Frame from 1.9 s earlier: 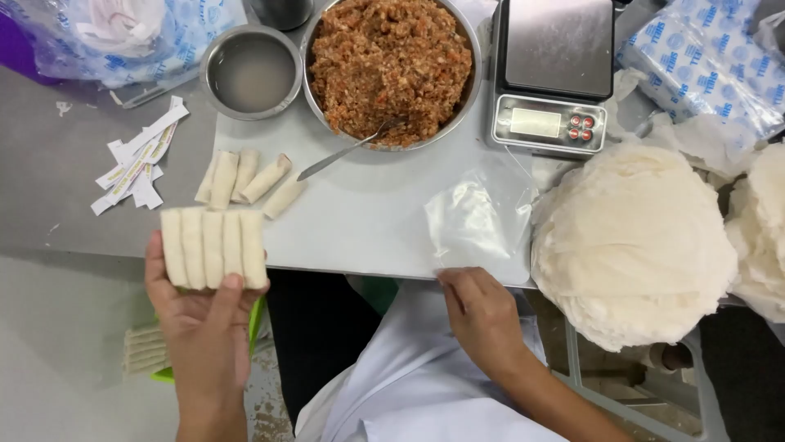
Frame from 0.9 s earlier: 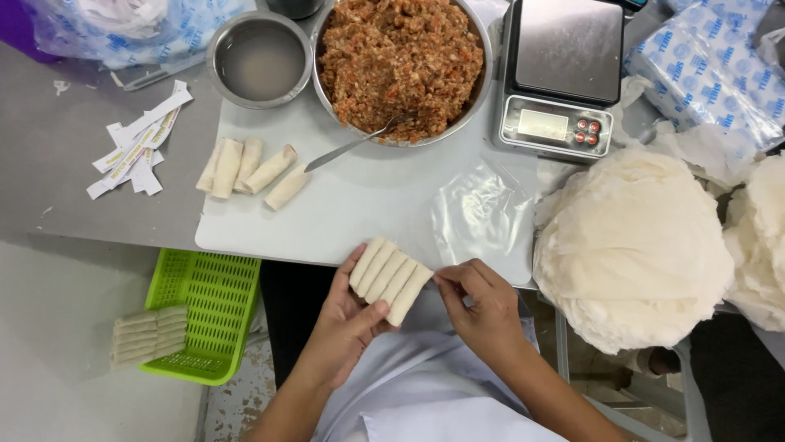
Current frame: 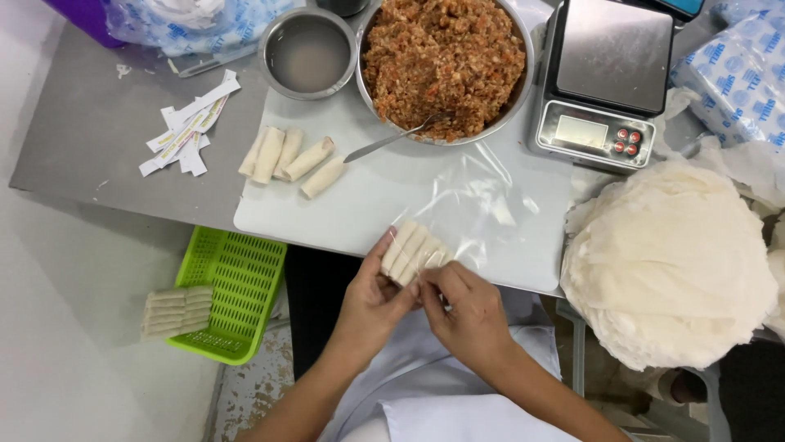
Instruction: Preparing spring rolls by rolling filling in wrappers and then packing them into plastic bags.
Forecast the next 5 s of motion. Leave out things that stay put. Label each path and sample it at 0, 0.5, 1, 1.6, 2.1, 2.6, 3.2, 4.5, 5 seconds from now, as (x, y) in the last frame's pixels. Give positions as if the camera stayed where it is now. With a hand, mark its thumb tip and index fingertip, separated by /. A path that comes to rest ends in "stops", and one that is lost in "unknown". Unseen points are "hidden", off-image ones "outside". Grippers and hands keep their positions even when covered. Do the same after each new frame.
bunch of five spring rolls: (415, 254) (409, 241) (428, 238) (392, 204) (441, 302) (458, 305) (585, 287) (570, 287) (587, 296)
clear plastic bag: (466, 215) (453, 222) (431, 229) (383, 250) (392, 321) (407, 319) (543, 261) (528, 261) (545, 268)
single spring roll: (267, 155) (267, 155) (267, 155) (267, 155) (267, 155) (267, 155) (267, 155) (250, 99) (242, 89)
left hand: (418, 285)/(393, 230) (409, 277)/(388, 220) (410, 265)/(396, 212) (401, 226)/(351, 187) (428, 331)/(439, 261) (427, 339)/(458, 282) (275, 173)/(257, 152) (235, 107)/(235, 90) (225, 97)/(223, 88)
right hand: (426, 281)/(425, 282) (414, 271)/(407, 268) (395, 292)/(393, 290) (374, 339)/(364, 331) (455, 232)/(417, 239) (505, 257)/(454, 273) (682, 264)/(623, 251) (660, 259)/(603, 247) (681, 275)/(626, 255)

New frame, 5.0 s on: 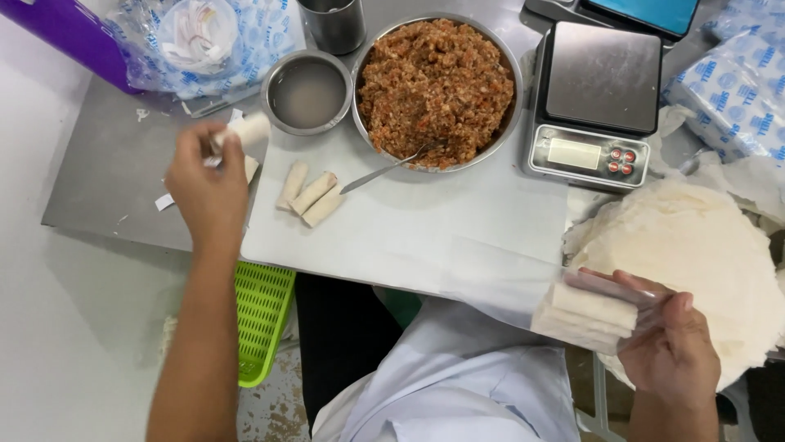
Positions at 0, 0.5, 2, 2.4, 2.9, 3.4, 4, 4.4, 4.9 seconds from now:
bunch of five spring rolls: (584, 318) (560, 313) (577, 291) (549, 274) (511, 296) (484, 318) (498, 292) (486, 217) (502, 267)
clear plastic bag: (542, 290) (521, 290) (535, 278) (505, 260) (472, 282) (442, 306) (465, 272) (483, 218) (463, 257)
single spring roll: (243, 131) (229, 173) stops
single spring roll: (292, 184) (296, 186) (268, 108) (263, 155) (428, 272) (484, 276) (512, 249) (511, 241) (507, 228)
left hand: (227, 139)/(226, 131) (295, 196)/(286, 188) (242, 99)/(243, 97) (237, 159)/(241, 156) (389, 277)/(410, 258) (447, 279)/(440, 312) (386, 216)/(437, 253) (526, 238)/(514, 261) (396, 227)/(417, 241)
right hand: (677, 296)/(620, 277) (648, 285)/(593, 271) (672, 255)/(623, 232) (627, 221)/(582, 201) (577, 233)/(525, 214) (535, 253)/(485, 237) (558, 239)/(523, 215) (562, 247)/(522, 232) (537, 285)/(536, 253)

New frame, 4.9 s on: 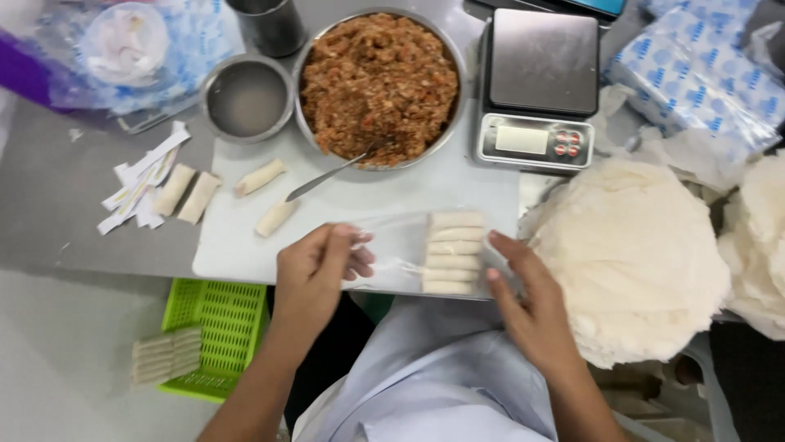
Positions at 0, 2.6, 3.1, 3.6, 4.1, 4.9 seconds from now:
bunch of five spring rolls: (453, 259) hidden (81, 159) stops
clear plastic bag: (415, 253) hidden (83, 197) stops
metal fork: (334, 171) (334, 171) (334, 171) (334, 171) (334, 125) (326, 131)
thin round spring roll wrapper: hidden (641, 246) (449, 287) (412, 230) stops
left hand: (345, 228)/(370, 240) (320, 246)/(329, 227) (423, 271)/(424, 259) (356, 181)/(349, 178) (305, 136)/(312, 132) (299, 134)/(310, 133)
right hand: (493, 273)/(492, 241) (600, 283)/(591, 280) (497, 257)/(475, 248) (471, 206)/(473, 193) (385, 259)/(396, 211) (384, 262)/(395, 212)

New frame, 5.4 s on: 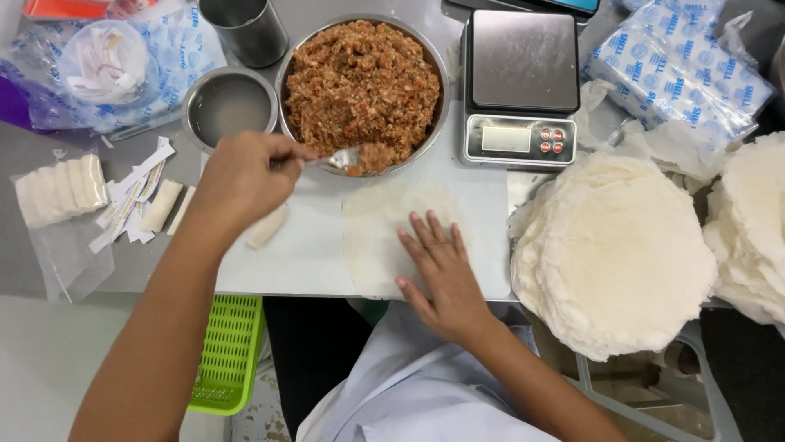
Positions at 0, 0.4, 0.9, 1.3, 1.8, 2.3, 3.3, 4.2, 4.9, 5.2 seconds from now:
metal fork: (316, 161) (346, 278) (368, 285) (316, 164) (307, 176) stops
thin round spring roll wrapper: (402, 238) (402, 238) (402, 238) (402, 238) (406, 236) (402, 224) (422, 215) (398, 212) (412, 248) (412, 250)
left hand: (297, 173)/(311, 166) (322, 283)/(341, 282) (338, 289)/(354, 288) (301, 177)/(309, 181) (379, 294)/(372, 273) (398, 261)/(402, 251) (400, 250)/(420, 243) (228, 150)/(252, 139) (358, 240)/(385, 204) (362, 244)/(394, 209)
right hand: (398, 281)/(398, 232) (432, 297)/(444, 249) (418, 297)/(430, 249) (422, 305)/(430, 250) (452, 267)/(445, 262) (416, 260)/(412, 254) (466, 245)/(460, 238) (417, 242)/(401, 226) (419, 305)/(407, 276) (419, 303)/(406, 274)

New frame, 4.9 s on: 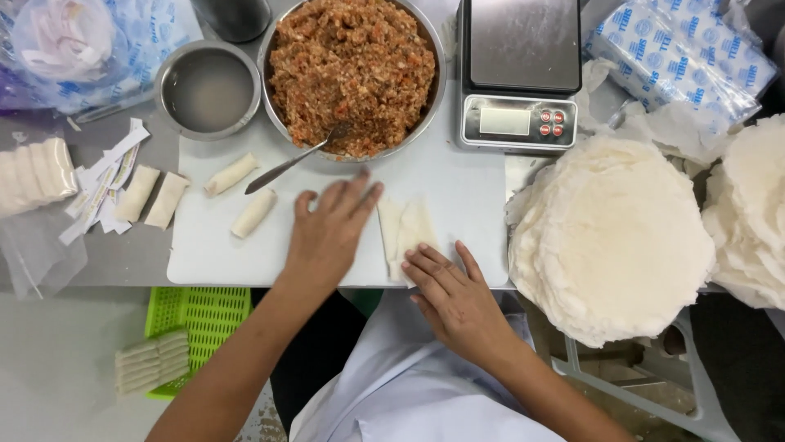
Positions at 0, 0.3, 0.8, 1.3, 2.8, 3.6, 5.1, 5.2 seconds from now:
thin round spring roll wrapper: (407, 237) (407, 239) (410, 243) (402, 226) (404, 199) (398, 225) (276, 214) (276, 214)
round spring roll wrapper: hidden hidden hidden hidden hidden hidden (723, 258) outside
left hand: (350, 228)/(378, 190) (355, 232)/(387, 196) (377, 223)/(402, 199) (399, 256)/(404, 244) (397, 195)/(394, 195) (380, 225)/(380, 218) (408, 248)/(419, 235) (427, 252)/(427, 227)
right hand: (415, 295)/(402, 266) (414, 293)/(401, 264) (420, 292)/(410, 257) (423, 242)/(422, 237) (418, 198)/(413, 194) (416, 224)/(411, 218) (771, 277)/(784, 288) outside

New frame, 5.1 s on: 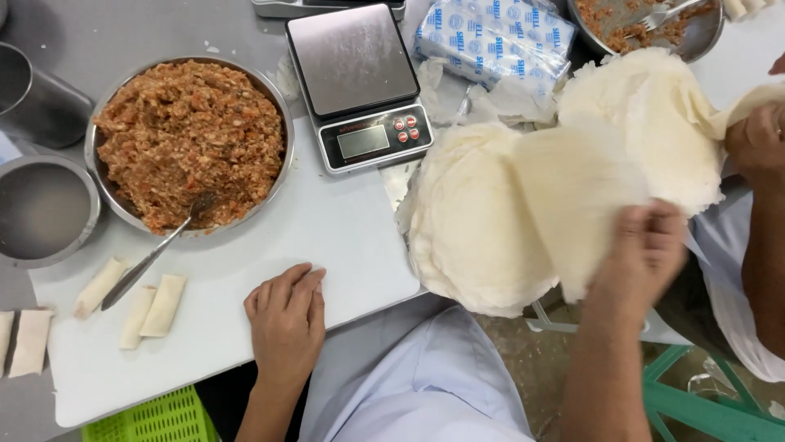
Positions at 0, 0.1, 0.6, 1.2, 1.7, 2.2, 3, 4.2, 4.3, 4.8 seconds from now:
round spring roll wrapper: (579, 203) (627, 220) (334, 300) (302, 288) (296, 297) (312, 303) (329, 303) (405, 236) (406, 239) (418, 246)
left hand: (316, 289)/(322, 272) (333, 287)/(324, 263) (285, 286)/(249, 236) (343, 324)/(349, 324) (304, 322)/(316, 323) (284, 304)/(291, 297) (254, 306)/(275, 289) (348, 339)/(351, 306) (336, 328)/(347, 305) (251, 280)/(259, 271)
right hand: (617, 208)/(629, 214) (657, 220)/(666, 224) (439, 268)/(396, 269) (368, 311)/(360, 313) (363, 303)/(377, 309) (376, 298)/(376, 297) (373, 263)/(371, 266) (393, 316)/(386, 285) (406, 302)/(389, 289) (488, 211)/(488, 229)

